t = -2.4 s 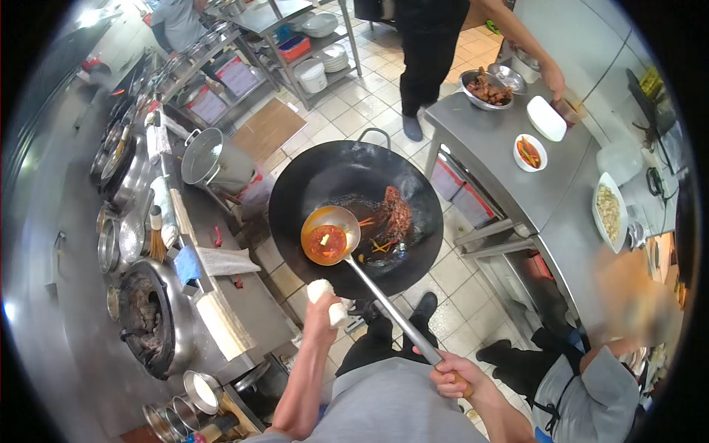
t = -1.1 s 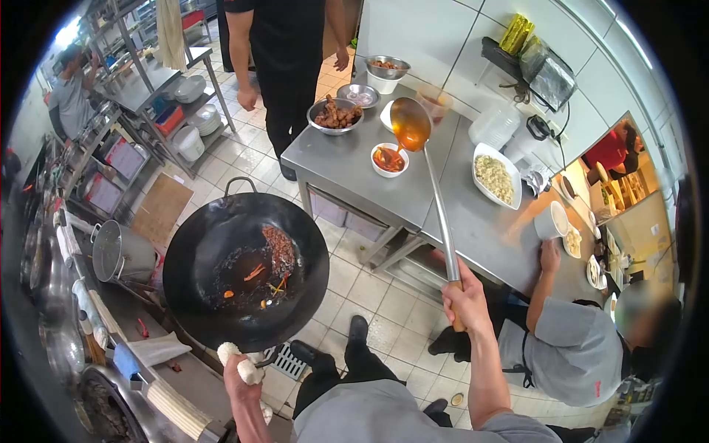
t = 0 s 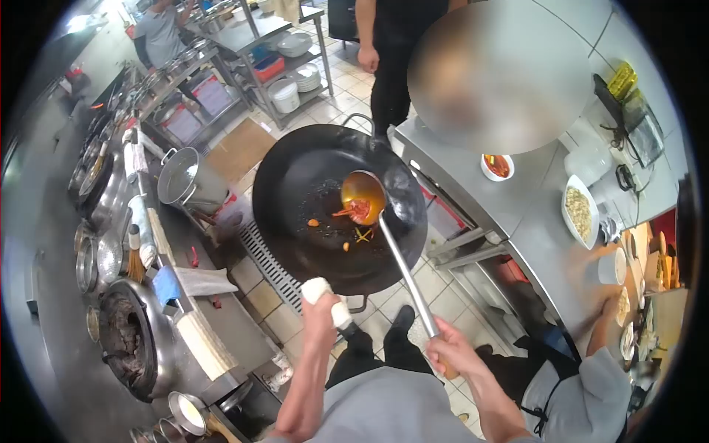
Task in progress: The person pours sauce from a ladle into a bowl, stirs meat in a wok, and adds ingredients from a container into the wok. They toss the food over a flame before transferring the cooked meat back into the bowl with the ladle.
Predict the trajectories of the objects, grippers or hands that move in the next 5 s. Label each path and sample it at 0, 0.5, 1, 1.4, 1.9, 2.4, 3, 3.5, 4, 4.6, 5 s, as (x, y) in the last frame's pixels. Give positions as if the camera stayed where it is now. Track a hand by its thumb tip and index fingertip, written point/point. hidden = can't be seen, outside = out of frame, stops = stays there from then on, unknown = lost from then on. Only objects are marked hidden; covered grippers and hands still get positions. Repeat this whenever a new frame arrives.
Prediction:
black wok: (340, 209) (333, 236) (333, 235) (328, 227) (335, 232) (325, 239) (325, 233) (336, 248) (358, 216) (335, 240) (309, 248)
long steel ladle with wooden grip: (397, 253) (342, 294) (368, 271) (432, 231) (355, 298) (393, 282) (354, 303) (376, 301) (522, 231) (539, 211) (534, 212)
white cloth pot holder: (325, 298) (309, 312) (299, 313) (276, 306) (315, 303) (292, 317) (305, 302) (300, 327) (306, 309) (293, 329) (273, 334)
left hand: (338, 298)/(331, 290) (319, 311)/(314, 306) (307, 311)/(305, 308) (284, 308)/(284, 300) (324, 303)/(317, 296) (301, 318)/(298, 313) (313, 302)/(308, 294) (308, 326)/(306, 321) (312, 305)/(312, 299) (296, 322)/(299, 315) (275, 333)/(277, 328)
right hand: (428, 349)/(425, 317) (413, 360)/(388, 348) (437, 345)/(414, 331) (478, 299)/(470, 274) (435, 368)/(409, 355) (451, 354)/(432, 336) (438, 373)/(411, 360) (443, 377)/(418, 360) (528, 340)/(520, 307) (530, 298)/(536, 265) (522, 303)/(533, 268)

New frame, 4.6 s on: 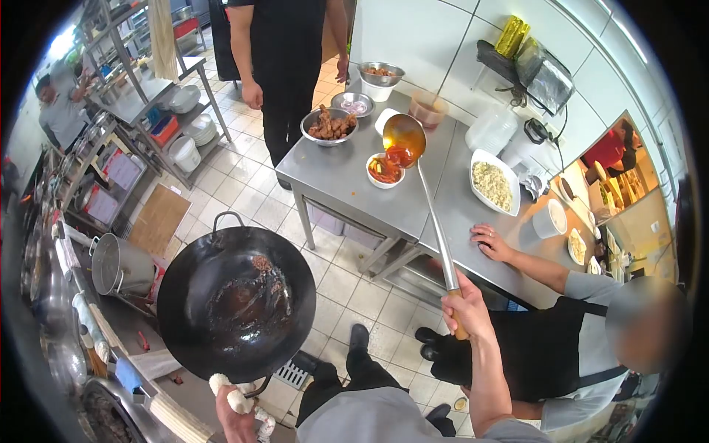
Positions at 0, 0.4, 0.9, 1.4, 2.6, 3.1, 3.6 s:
black wok: (236, 303) (220, 314) (178, 317) (132, 331) (102, 428) (111, 435) (114, 435)
long steel ladle with wooden grip: (431, 210) (424, 215) (415, 223) (417, 234) (65, 375) (99, 397) (82, 404)
white cloth pot holder: (230, 392) (218, 400) (183, 409) (153, 426) (124, 425) (118, 414) (115, 381)
left hand: (230, 386)/(232, 378) (220, 399)/(220, 394) (178, 399)/(182, 398) (140, 414)/(151, 409) (118, 424)/(120, 425) (113, 413)/(114, 414) (114, 374)/(117, 389)
right hand: (446, 303)/(445, 265) (439, 310)/(442, 270) (424, 317)/(430, 279) (432, 297)/(417, 279) (82, 352)/(87, 353) (102, 359)/(103, 360) (81, 365)/(85, 366)

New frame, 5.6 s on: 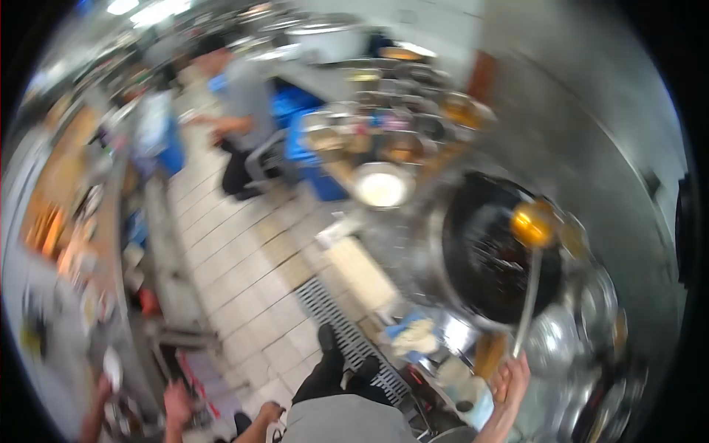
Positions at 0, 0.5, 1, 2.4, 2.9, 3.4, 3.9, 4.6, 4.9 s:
long steel ladle with wooden grip: (531, 293) (450, 283) (326, 261) (116, 399) (80, 382) (80, 372) (71, 371) stops
steel bowl for fried meat: hidden (126, 415) (126, 415) (119, 412) (96, 395) stops
fried meat pieces: hidden (126, 415) (126, 415) (119, 414) (97, 396) (95, 392) stops

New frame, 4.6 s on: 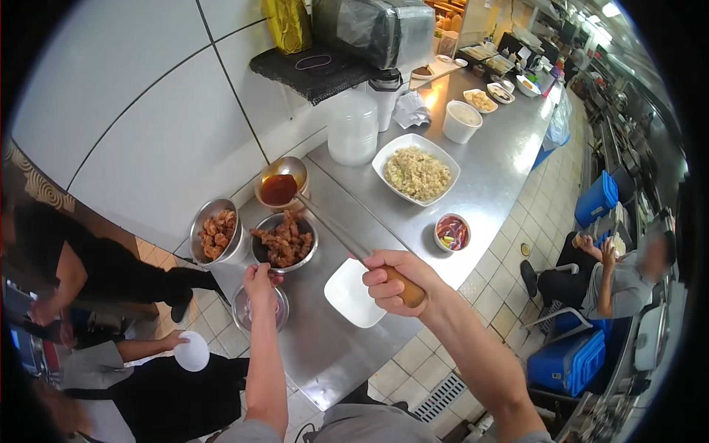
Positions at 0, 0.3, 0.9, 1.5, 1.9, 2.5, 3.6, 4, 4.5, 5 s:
long steel ladle with wooden grip: (332, 228) (327, 231) (321, 214) (328, 218) (389, 281) outside hidden hidden hidden hidden
steel bowl for fried meat: (285, 241) (286, 242) (283, 237) (284, 235) (308, 234) (526, 383) outside outside outside outside
fried meat pieces: (285, 240) (286, 241) (283, 236) (284, 234) (308, 236) (522, 384) outside outside outside outside
left hand: (266, 262)/(264, 266) (268, 263)/(265, 267) (263, 258)/(260, 262) (266, 259)/(263, 264) (288, 254)/(283, 260) (498, 382)/(494, 384) outside outside outside outside
right hand: (369, 260)/(379, 263) (362, 276)/(354, 271) (358, 246)/(355, 244) (385, 266)/(365, 257) (450, 360)/(423, 341) outside unknown

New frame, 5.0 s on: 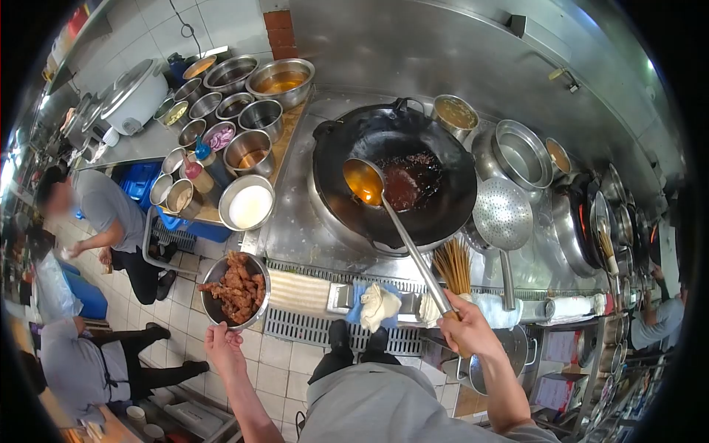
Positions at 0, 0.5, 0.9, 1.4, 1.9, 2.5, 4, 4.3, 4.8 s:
long steel ladle with wooden grip: (403, 235) (404, 245) (380, 253) (393, 244) (423, 233) (428, 214) (410, 218) (423, 228) (407, 227)
steel bowl for fried meat: (236, 291) (236, 297) (235, 295) (229, 299) (246, 286) (273, 259) (356, 201) (335, 209) (337, 210)
fried meat pieces: (236, 289) (237, 293) (237, 291) (233, 294) (247, 282) (274, 257) (334, 200) (318, 209) (318, 211)
left hand: (221, 322)/(219, 328) (222, 327)/(220, 333) (222, 325)/(220, 333) (217, 329)/(216, 336) (229, 315)/(226, 321) (250, 286)/(246, 294) (321, 215)/(315, 222) (300, 228)/(294, 235) (302, 228)/(295, 235)
right hand: (442, 325)/(440, 292) (437, 329)/(434, 297) (444, 357)/(433, 321) (437, 352)/(431, 314) (436, 312)/(439, 284) (427, 287)/(432, 266) (430, 285)/(430, 267) (427, 307)/(434, 283) (426, 297)/(426, 279)

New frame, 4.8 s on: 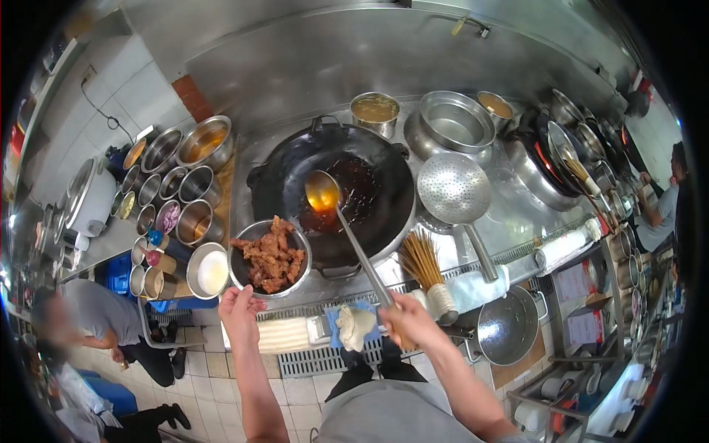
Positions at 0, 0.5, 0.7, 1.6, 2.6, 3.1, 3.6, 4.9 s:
long steel ladle with wooden grip: (354, 243) (345, 226) (352, 224) (362, 228) stops
steel bowl for fried meat: (270, 259) (279, 250) (284, 256) (288, 207) outside outside outside hidden
fried meat pieces: (270, 257) (275, 249) (276, 256) (343, 211) stops
left hand: (246, 285)/(243, 293) (256, 276)/(253, 284) (260, 284)/(257, 292) (284, 238)/(279, 246) outside outside outside unknown
right hand: (383, 309)/(380, 290) (381, 297)/(380, 272) (383, 281)/(388, 254) (400, 340)/(404, 334) (406, 338)/(401, 325) (407, 334)/(407, 322) (405, 342)/(406, 321) unknown

